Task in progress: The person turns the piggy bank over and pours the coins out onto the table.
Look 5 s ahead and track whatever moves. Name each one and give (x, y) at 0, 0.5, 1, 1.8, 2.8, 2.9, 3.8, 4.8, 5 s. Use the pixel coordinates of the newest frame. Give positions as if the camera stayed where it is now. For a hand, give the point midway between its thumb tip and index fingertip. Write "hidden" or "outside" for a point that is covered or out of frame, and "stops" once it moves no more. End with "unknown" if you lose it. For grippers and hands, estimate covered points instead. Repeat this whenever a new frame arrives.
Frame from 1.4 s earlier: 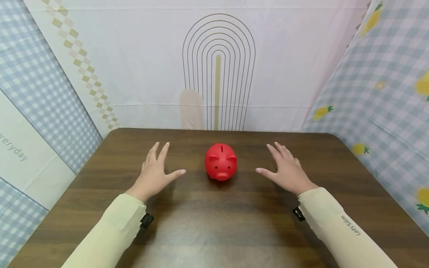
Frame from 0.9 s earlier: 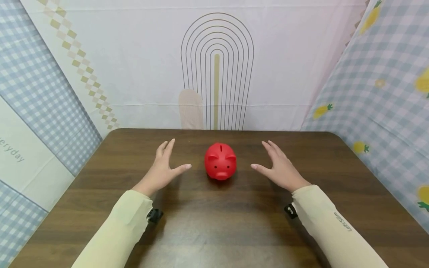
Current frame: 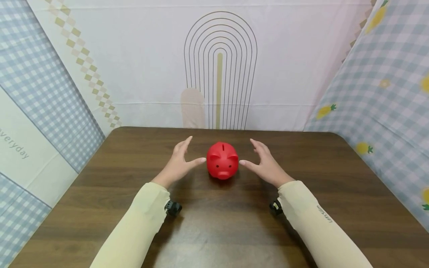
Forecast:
red piggy bank: (223, 161) (223, 161) (223, 161) (223, 161) (222, 161) (222, 161) (224, 159) (229, 156) (231, 155)
left hand: (200, 147) (210, 151) (214, 154) (217, 157) (220, 158) (220, 158) (219, 152) (222, 154) (223, 157)
right hand: (247, 150) (244, 148) (240, 150) (233, 158) (232, 160) (232, 159) (233, 153) (238, 149) (239, 148)

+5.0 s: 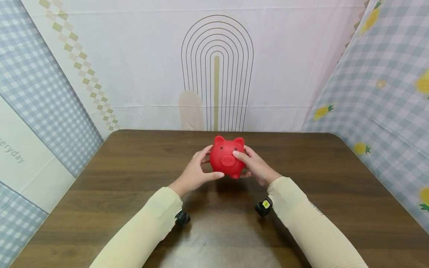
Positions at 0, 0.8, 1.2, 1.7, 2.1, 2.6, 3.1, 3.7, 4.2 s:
red piggy bank: (228, 157) (229, 155) (229, 158) (228, 164) (228, 167) (228, 167) (223, 161) (219, 158) (216, 154)
black round plug: hidden hidden (230, 177) (232, 181) (233, 184) (233, 183) (230, 175) (227, 170) (224, 163)
left hand: (220, 159) (222, 159) (222, 161) (223, 164) (225, 166) (225, 166) (219, 160) (214, 158) (212, 154)
right hand: (236, 150) (236, 150) (235, 152) (235, 156) (234, 158) (234, 157) (240, 148) (241, 145) (240, 150)

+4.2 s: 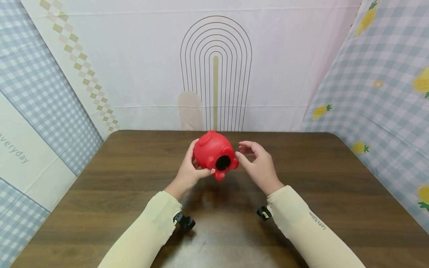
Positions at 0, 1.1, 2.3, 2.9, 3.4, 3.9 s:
right hand: (239, 149) (230, 160) (227, 164) (225, 164) (223, 169) (225, 164)

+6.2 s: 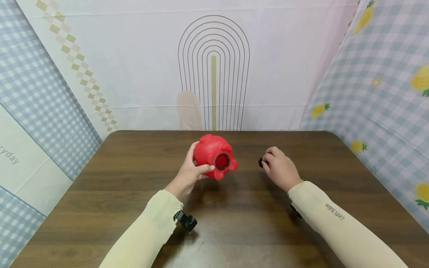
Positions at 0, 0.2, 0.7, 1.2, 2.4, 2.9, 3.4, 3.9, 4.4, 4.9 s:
red piggy bank: (214, 156) (214, 156) (215, 156) (215, 156) (216, 155) (216, 154) (217, 155) (219, 157) (220, 159) (224, 161)
black round plug: (261, 162) (265, 163) (274, 165) (279, 170) hidden hidden hidden hidden hidden hidden
left hand: (210, 153) (211, 153) (211, 153) (212, 153) (212, 152) (212, 152) (214, 154) (215, 156) (218, 159) (221, 161)
right hand: (264, 163) (269, 164) (277, 165) (283, 169) (278, 166) (267, 162) (256, 158) (244, 153) (237, 150) (233, 149)

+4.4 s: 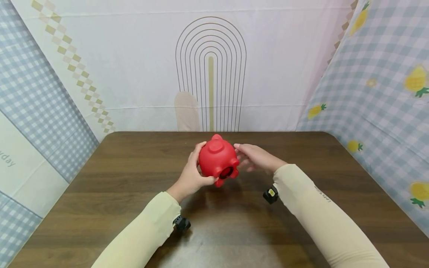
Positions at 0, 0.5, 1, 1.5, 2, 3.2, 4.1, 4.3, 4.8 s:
red piggy bank: (218, 159) (222, 161) (223, 163) (223, 164) (225, 160) (224, 164) (222, 170) (223, 171) (223, 167)
right hand: (235, 150) (231, 149) (228, 153) (229, 157) (234, 153) (233, 156) (232, 163) stops

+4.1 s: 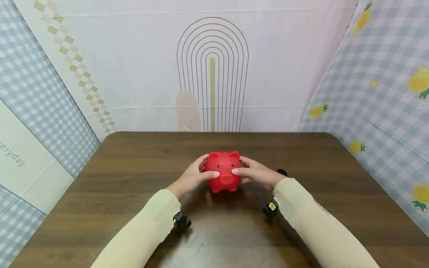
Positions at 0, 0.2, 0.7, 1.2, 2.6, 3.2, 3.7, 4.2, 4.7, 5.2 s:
red piggy bank: (223, 171) (224, 172) (224, 168) (223, 161) (222, 168) (221, 164) (219, 156) (221, 156) (222, 160) (223, 161)

